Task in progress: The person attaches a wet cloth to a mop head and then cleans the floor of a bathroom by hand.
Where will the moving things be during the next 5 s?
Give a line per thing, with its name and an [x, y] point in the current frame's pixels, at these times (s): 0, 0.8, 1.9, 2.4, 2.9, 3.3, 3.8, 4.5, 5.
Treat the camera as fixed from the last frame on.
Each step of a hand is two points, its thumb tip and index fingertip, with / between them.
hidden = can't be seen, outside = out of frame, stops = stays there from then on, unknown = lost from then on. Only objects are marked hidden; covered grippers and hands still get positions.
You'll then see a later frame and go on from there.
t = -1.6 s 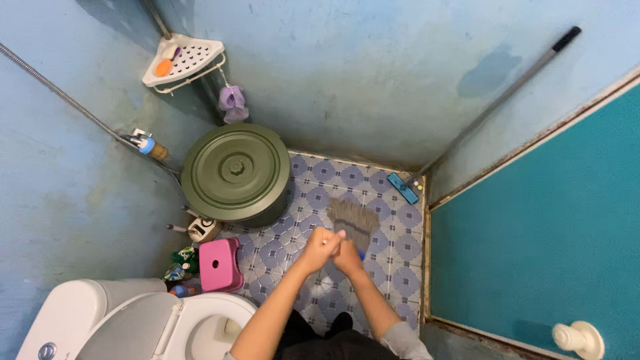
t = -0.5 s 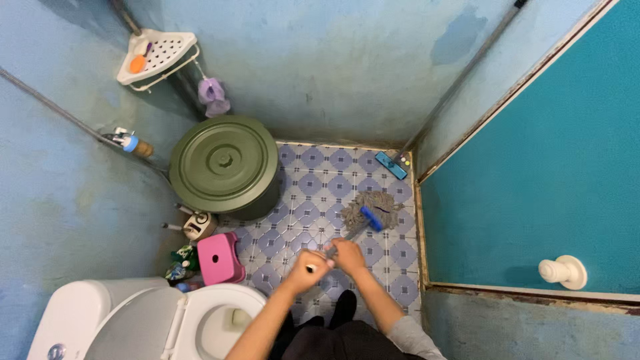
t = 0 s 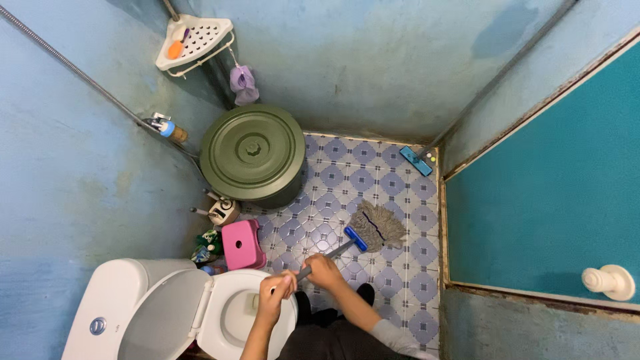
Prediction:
grey string mop with blue connector: [355, 239] [399, 193] [376, 227] [370, 231] [293, 233] [354, 232] [392, 240] [290, 242] [399, 273]
left hand: [287, 276]/[283, 296] [354, 252]/[352, 255] [318, 261]/[310, 274] [316, 257]/[306, 276] [264, 259]/[260, 272] [309, 249]/[304, 265] [341, 250]/[327, 267] [257, 285]/[238, 292] [334, 281]/[321, 290]
right hand: [305, 270]/[307, 269] [355, 245]/[358, 233] [324, 258]/[328, 257] [326, 260]/[329, 253] [270, 265]/[274, 257] [317, 254]/[321, 249] [345, 256]/[347, 251] [261, 276]/[269, 270] [340, 279]/[343, 273]

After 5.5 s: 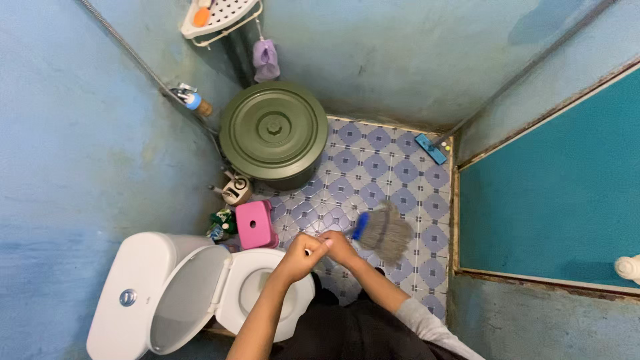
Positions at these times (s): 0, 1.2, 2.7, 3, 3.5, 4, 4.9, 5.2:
grey string mop with blue connector: [361, 226] [423, 242] [442, 219] [416, 216] [347, 215] [420, 193] [363, 213] [356, 216]
left hand: [330, 244]/[311, 255] [366, 243]/[349, 260] [399, 247]/[386, 253] [365, 242]/[352, 250] [258, 266]/[251, 292] [347, 223]/[342, 241] [299, 242]/[288, 259] [283, 251]/[274, 269]
right hand: [318, 245]/[319, 243] [366, 252]/[367, 250] [386, 244]/[387, 235] [360, 240]/[359, 232] [286, 262]/[289, 262] [361, 230]/[362, 225] [304, 246]/[301, 238] [293, 255]/[292, 249]

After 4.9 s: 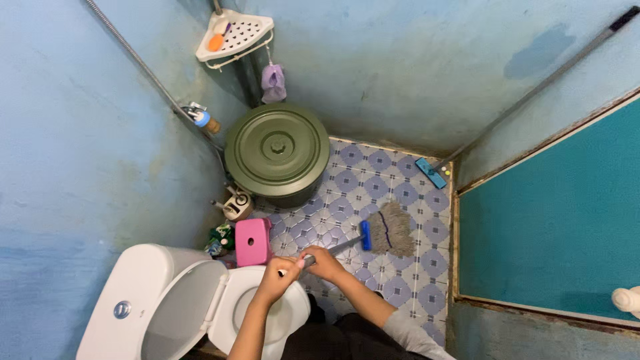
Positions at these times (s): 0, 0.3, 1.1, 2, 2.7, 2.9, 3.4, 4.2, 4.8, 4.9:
grey string mop with blue connector: [365, 236] [358, 240] [472, 212] [474, 172] [433, 222] [464, 244] [515, 238] [509, 260] [552, 305] [553, 288]
left hand: [301, 263]/[289, 279] [284, 271]/[274, 289] [430, 236]/[421, 247] [452, 161]/[436, 163] [505, 213]/[485, 206] [500, 221]/[485, 213] [482, 234]/[470, 223] [490, 220]/[486, 206] [488, 221]/[493, 210] [505, 212]/[510, 202]
right hand: [305, 266]/[302, 258] [293, 276]/[293, 269] [414, 239]/[413, 235] [425, 167]/[428, 171] [447, 211]/[444, 215] [457, 215]/[458, 218] [471, 217]/[466, 222] [480, 233]/[466, 232] [501, 233]/[503, 239] [510, 224]/[515, 229]

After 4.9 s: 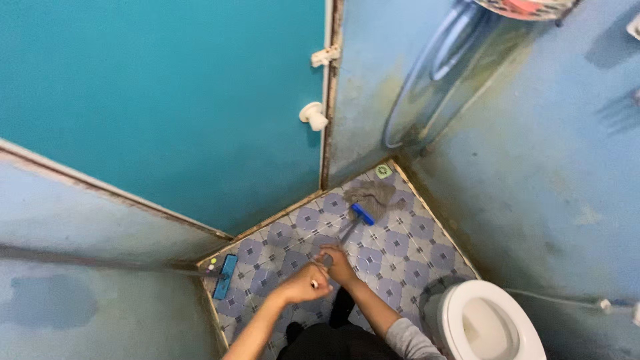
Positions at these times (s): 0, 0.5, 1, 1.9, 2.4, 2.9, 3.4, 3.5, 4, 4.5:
grey string mop with blue connector: [362, 214] [331, 223] [353, 204] [282, 229] [338, 200] [352, 195] [276, 239] [266, 251] [315, 229] [380, 188]
left hand: [329, 291]/[315, 291] [329, 259]/[318, 271] [325, 250]/[318, 259] [216, 298]/[224, 312] [283, 265]/[287, 275] [314, 243]/[312, 247] [192, 307]/[200, 317] [181, 314]/[190, 334] [225, 291]/[229, 311] [338, 214]/[336, 232]
right hand: [317, 261]/[320, 254] [310, 260]/[313, 254] [317, 246]/[318, 241] [251, 297]/[247, 288] [299, 261]/[298, 256] [319, 240]/[318, 231] [238, 296]/[236, 288] [231, 310]/[231, 302] [266, 291]/[270, 281] [346, 225]/[346, 217]

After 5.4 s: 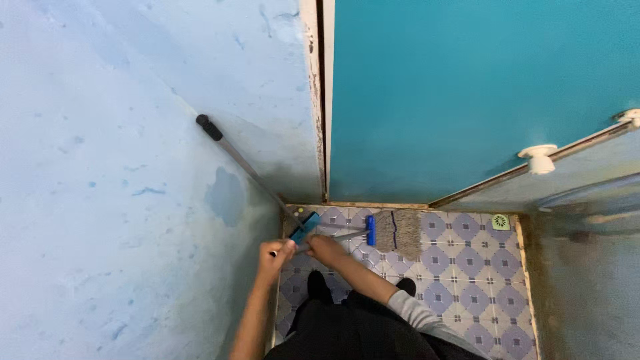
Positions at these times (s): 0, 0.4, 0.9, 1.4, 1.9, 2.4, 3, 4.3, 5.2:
grey string mop with blue connector: [371, 231] [401, 242] [502, 254] [477, 252] [403, 256] [481, 284] [522, 321] outside outside
left hand: [290, 243]/[284, 259] [311, 248]/[305, 266] [441, 256]/[430, 266] [385, 250]/[377, 266] [315, 260]/[304, 278] [384, 267]/[373, 281] [438, 324]/[418, 330] outside/[485, 346] outside
right hand: [307, 254]/[308, 245] [329, 261]/[332, 254] [433, 259]/[436, 252] [390, 262]/[390, 253] [321, 274]/[323, 264] [387, 281]/[387, 273] [421, 318]/[425, 315] [478, 323]/[474, 333] [455, 334]/[457, 338]

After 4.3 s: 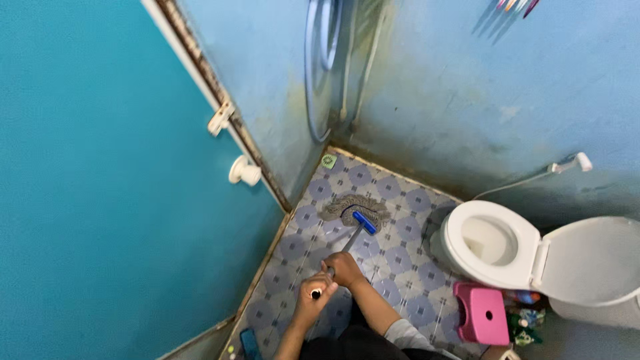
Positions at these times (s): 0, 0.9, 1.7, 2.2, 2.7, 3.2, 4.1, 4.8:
grey string mop with blue connector: [364, 223] [380, 259] [430, 258] [454, 229] [441, 323] [452, 330] [460, 182] [391, 161]
left hand: [335, 284]/[321, 294] [336, 292]/[336, 310] [441, 344]/[421, 346] [443, 322]/[426, 323] outside outside [412, 231]/[408, 233] [340, 164]/[328, 177]
right hand: [321, 266]/[330, 269] [328, 291]/[332, 288] [399, 291]/[403, 299] [408, 290]/[415, 289] [390, 332]/[396, 334] [398, 337]/[407, 346] [396, 224]/[399, 221] [332, 188]/[333, 184]

